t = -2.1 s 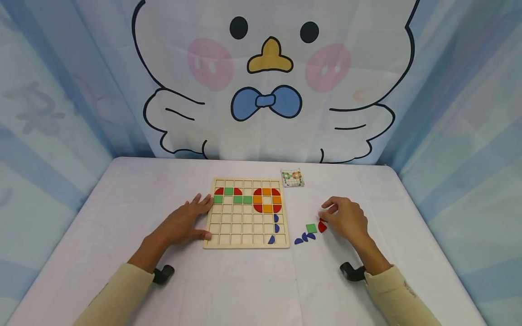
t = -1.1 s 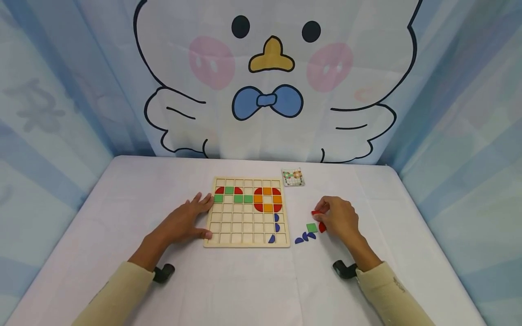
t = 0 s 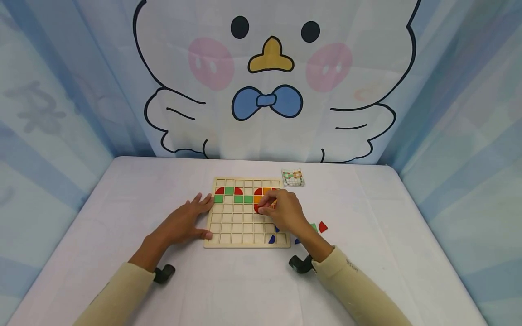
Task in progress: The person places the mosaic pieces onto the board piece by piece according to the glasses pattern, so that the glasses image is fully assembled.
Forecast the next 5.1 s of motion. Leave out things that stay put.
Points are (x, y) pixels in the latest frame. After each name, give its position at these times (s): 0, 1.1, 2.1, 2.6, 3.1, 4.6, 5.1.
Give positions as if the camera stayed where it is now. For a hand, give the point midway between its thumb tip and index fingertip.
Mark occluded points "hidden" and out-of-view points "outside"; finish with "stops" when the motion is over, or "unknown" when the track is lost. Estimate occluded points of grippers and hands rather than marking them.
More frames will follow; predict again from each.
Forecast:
red quarter-circle tile: (257, 207) (217, 205) stops
green square tile: (314, 227) (314, 227) (314, 227) (314, 227) hidden (311, 227) (299, 226)
right hand: (261, 208) (222, 202) (223, 205) (241, 212) (269, 215) (312, 227) (301, 224)

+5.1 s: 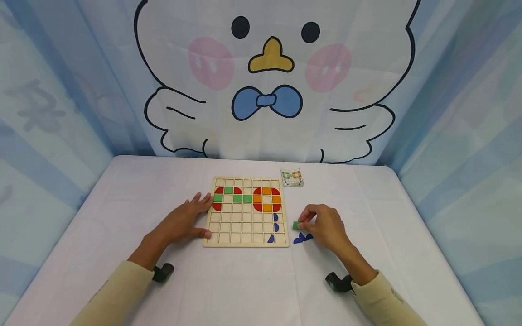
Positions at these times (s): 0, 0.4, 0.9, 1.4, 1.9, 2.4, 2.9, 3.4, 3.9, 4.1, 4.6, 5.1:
green square tile: (298, 225) (284, 221) (267, 216) (247, 211) (228, 206) stops
right hand: (300, 223) (287, 220) (270, 214) (249, 209) (231, 204) (230, 203) (231, 203) (246, 207) (270, 212) (282, 212) (311, 212) (321, 224)

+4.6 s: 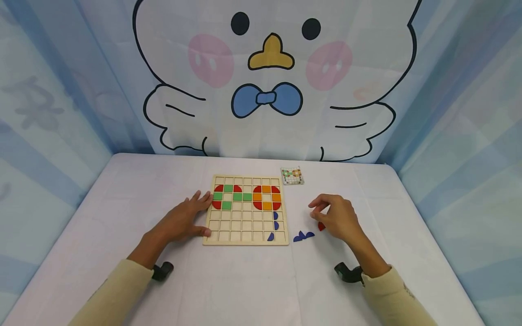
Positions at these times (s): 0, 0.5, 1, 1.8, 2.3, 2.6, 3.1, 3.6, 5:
red quarter-circle tile: (321, 226) (322, 225) (320, 227) (299, 217) (280, 217) (276, 218) (270, 213) (263, 211) (237, 206)
right hand: (311, 210) (321, 222) (321, 225) (299, 215) (281, 214) (279, 214) (274, 216) (263, 210) (241, 203)

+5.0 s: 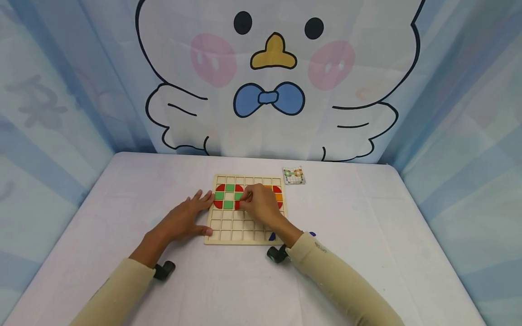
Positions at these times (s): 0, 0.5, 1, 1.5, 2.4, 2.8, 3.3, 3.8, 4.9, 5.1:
blue semicircle tile: hidden hidden hidden hidden hidden hidden (300, 232) (300, 231) (258, 217) (249, 216)
right hand: (242, 203) (240, 202) (239, 202) (252, 208) (286, 220) (301, 228) (302, 232) (301, 231) (259, 215) (250, 214)

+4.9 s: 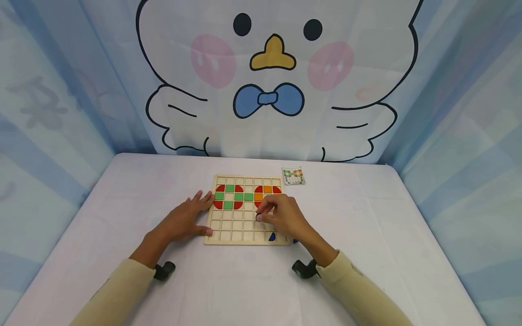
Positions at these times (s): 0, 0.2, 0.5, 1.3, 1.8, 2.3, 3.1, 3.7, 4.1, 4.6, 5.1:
blue semicircle tile: (258, 217) (248, 216) (234, 216) (219, 215) stops
blue semicircle tile: (295, 241) (295, 241) (295, 241) (295, 241) (295, 241) (295, 241) (295, 241) (295, 241) (296, 238) (294, 231) (277, 225)
right hand: (259, 215) (250, 214) (235, 213) (221, 212) (221, 211) (238, 208) (280, 218) (294, 237) (297, 239) (295, 229) (278, 222)

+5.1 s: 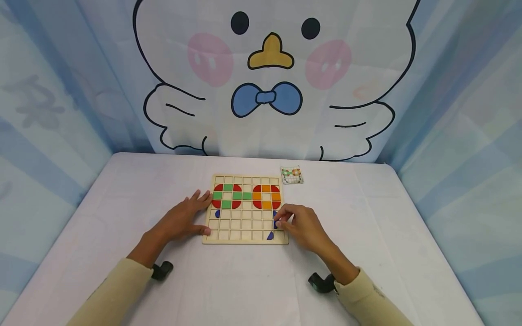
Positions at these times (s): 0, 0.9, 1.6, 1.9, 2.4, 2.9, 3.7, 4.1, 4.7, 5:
blue semicircle tile: (276, 224) (228, 221) (216, 225) stops
blue semicircle tile: (310, 236) (310, 236) (310, 236) (310, 236) (310, 236) (310, 236) (310, 236) (309, 237) (303, 237) (294, 238)
right hand: (277, 222) (231, 219) (216, 221) (216, 221) (223, 218) (249, 220) (298, 224) (308, 233) (304, 236) (295, 237)

